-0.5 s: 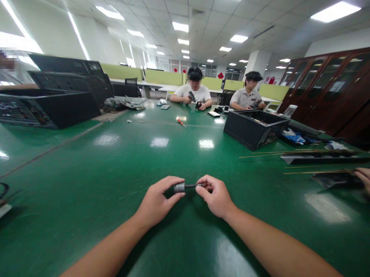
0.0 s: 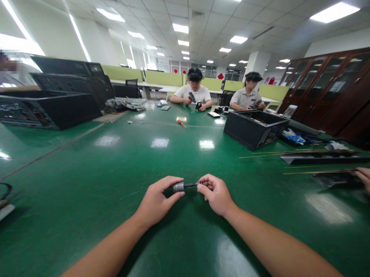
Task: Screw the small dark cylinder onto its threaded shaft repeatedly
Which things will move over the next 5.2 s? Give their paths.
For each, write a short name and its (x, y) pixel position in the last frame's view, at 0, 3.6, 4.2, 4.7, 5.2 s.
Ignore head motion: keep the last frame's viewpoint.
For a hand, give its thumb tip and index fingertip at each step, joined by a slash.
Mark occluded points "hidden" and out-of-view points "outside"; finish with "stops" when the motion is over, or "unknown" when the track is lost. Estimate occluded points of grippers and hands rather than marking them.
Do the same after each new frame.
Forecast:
small metal cylinder on a dark threaded shaft: (182, 186) hidden hidden (145, 180) (184, 193)
right hand: (198, 185)/(198, 185) (190, 211)/(179, 208) (190, 212)/(178, 208) (196, 193)/(193, 176) (197, 202)/(192, 185)

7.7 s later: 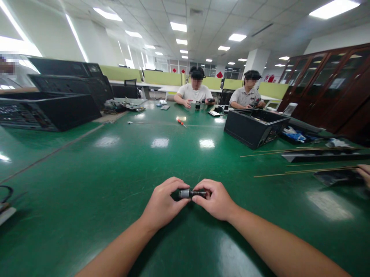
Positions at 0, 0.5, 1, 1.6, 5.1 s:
small metal cylinder on a dark threaded shaft: (187, 193) (186, 191) (185, 190) (182, 186) (15, 275)
left hand: (188, 197)/(190, 190) (187, 195)/(189, 188) (185, 193)/(187, 186) (181, 189)/(184, 181) unknown
right hand: (194, 198)/(193, 194) (195, 195)/(193, 193) (195, 194)/(194, 191) (197, 192)/(195, 190) (180, 250)/(171, 238)

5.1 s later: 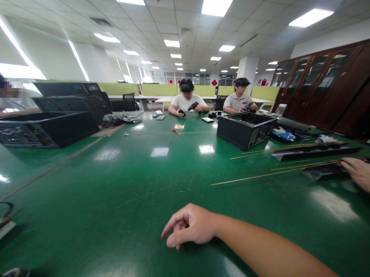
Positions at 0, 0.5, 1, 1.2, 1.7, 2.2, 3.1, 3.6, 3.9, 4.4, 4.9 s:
small metal cylinder on a dark threaded shaft: (17, 273) (96, 224) (134, 200) (162, 188) (176, 201) (175, 202) (175, 202) (174, 202) (173, 202) (173, 200) (171, 198)
right hand: (166, 251)/(160, 242) (166, 256)/(160, 244) (169, 222)/(169, 207) (177, 214)/(178, 189) (184, 207)/(180, 194) (182, 206)/(179, 201) (181, 205)/(179, 202) (182, 204)/(180, 203) (182, 204)/(180, 201) (183, 203)/(181, 200) (184, 200)/(182, 199)

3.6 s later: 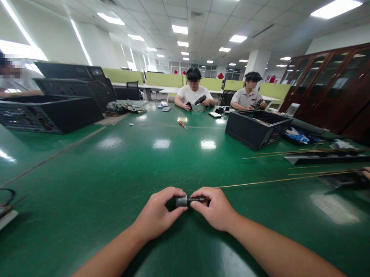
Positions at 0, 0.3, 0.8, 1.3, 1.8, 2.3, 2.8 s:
small metal cylinder on a dark threaded shaft: (184, 202) (183, 201) (183, 199) (181, 197) (180, 196) (178, 194) (177, 193)
left hand: (184, 207)/(185, 199) (183, 205)/(185, 198) (182, 204)/(184, 195) (179, 202)/(180, 193) (178, 201)/(178, 192) (177, 200)/(178, 190) (176, 198)/(176, 189)
right hand: (193, 204)/(190, 202) (193, 204)/(190, 200) (194, 202)/(191, 200) (195, 200)/(193, 198) (195, 197)/(193, 196) (196, 196)/(194, 195) (196, 193)/(196, 192)

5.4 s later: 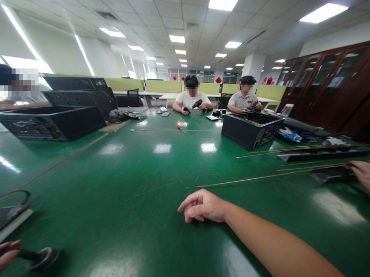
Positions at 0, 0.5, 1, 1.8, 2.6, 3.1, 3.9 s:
small metal cylinder on a dark threaded shaft: hidden hidden (123, 205) (186, 190) (180, 200) stops
right hand: (186, 216)/(178, 212) (186, 218)/(178, 214) (179, 231)/(175, 212) (185, 209)/(184, 208) (193, 204)/(187, 189) (190, 203)/(186, 198) (188, 203)/(186, 201)

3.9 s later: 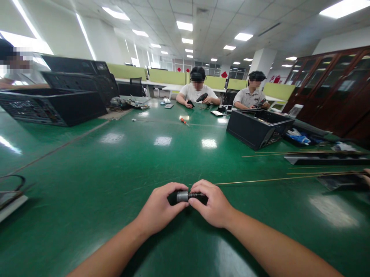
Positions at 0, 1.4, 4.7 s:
right hand: (191, 201)/(189, 198) (193, 196)/(192, 194) (186, 230)/(175, 221)

